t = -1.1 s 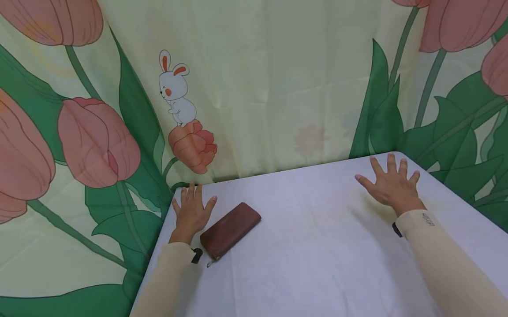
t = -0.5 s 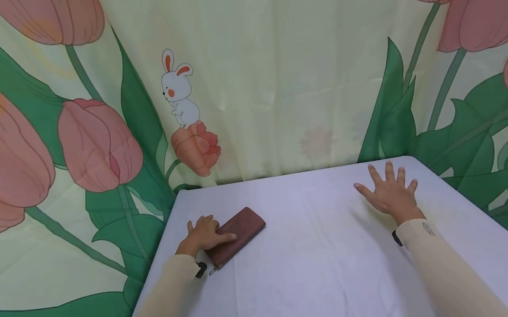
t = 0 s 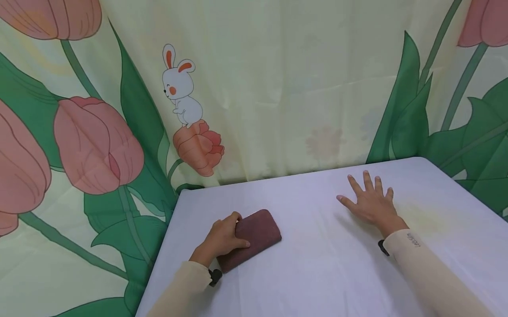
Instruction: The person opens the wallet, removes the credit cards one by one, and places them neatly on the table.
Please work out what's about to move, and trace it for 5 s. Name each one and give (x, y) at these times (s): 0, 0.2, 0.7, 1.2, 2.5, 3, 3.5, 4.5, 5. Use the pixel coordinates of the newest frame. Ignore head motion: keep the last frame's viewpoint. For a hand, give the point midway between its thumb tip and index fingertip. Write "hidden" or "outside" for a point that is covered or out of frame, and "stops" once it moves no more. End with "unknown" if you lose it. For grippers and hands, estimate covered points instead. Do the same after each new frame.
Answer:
maroon zip wallet: (249, 240) (260, 237) (290, 236) (292, 243) (297, 239) (298, 239) (300, 238) (304, 237) (304, 236)
left hand: (248, 234) (260, 230) (289, 231) (275, 247) (262, 233) (285, 224) (309, 224) (299, 232) (297, 238)
right hand: (347, 187) (329, 194) (293, 221) (303, 245) (310, 242) (308, 241) (312, 241) (309, 223) (320, 219)

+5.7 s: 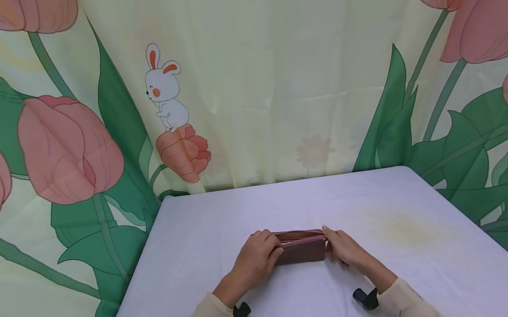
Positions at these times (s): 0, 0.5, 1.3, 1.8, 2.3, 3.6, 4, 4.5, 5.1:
left hand: (284, 250) (284, 252) (287, 253) (288, 253) (288, 253) (315, 251) (321, 251) stops
right hand: (327, 241) (330, 241) (329, 243) (334, 249) (334, 248) (333, 248) (335, 245) (336, 245) (337, 254)

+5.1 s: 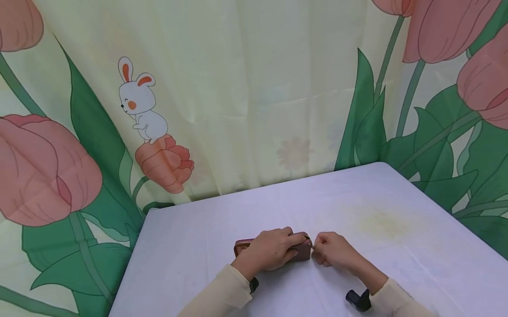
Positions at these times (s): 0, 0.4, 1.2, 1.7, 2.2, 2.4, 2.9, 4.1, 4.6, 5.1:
red credit card: hidden hidden hidden hidden hidden hidden hidden hidden (294, 212) (336, 193)
left hand: (304, 248) (303, 250) (260, 244) (260, 247) (262, 255) (262, 255) unknown
right hand: (320, 252) (322, 257) (310, 233) (288, 237) (286, 239) (284, 239) (289, 264) (283, 256) (310, 211) (351, 196)

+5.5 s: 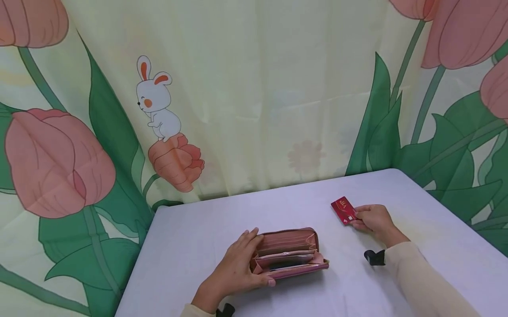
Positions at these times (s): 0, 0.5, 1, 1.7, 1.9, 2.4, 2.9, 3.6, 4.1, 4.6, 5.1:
right hand: (361, 213) (356, 217) (353, 215) (354, 197) (354, 196) (357, 197) (334, 202) (286, 259) (284, 274) (287, 273) (286, 266)

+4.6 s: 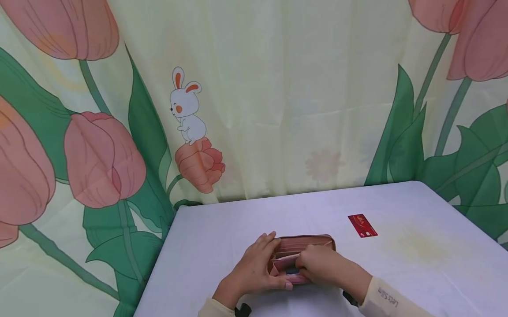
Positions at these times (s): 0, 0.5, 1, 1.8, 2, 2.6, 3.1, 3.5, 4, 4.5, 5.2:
blue credit card: hidden hidden (308, 252) (388, 206) (391, 212) (389, 216) (390, 220) (385, 215) stops
right hand: (303, 276) (302, 269) (305, 254) (387, 206) (393, 212) (395, 215) (394, 216) (376, 205) (346, 202) (313, 221) (300, 263)

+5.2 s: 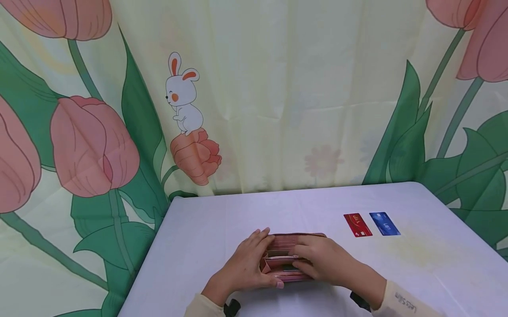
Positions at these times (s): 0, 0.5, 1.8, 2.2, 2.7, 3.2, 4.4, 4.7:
pale silver credit card: hidden hidden (297, 264) (319, 239) (361, 231) (372, 248) (374, 257) (374, 257)
right hand: (294, 263) (298, 275) (305, 268) (326, 241) (369, 232) (383, 245) (379, 235) (359, 226)

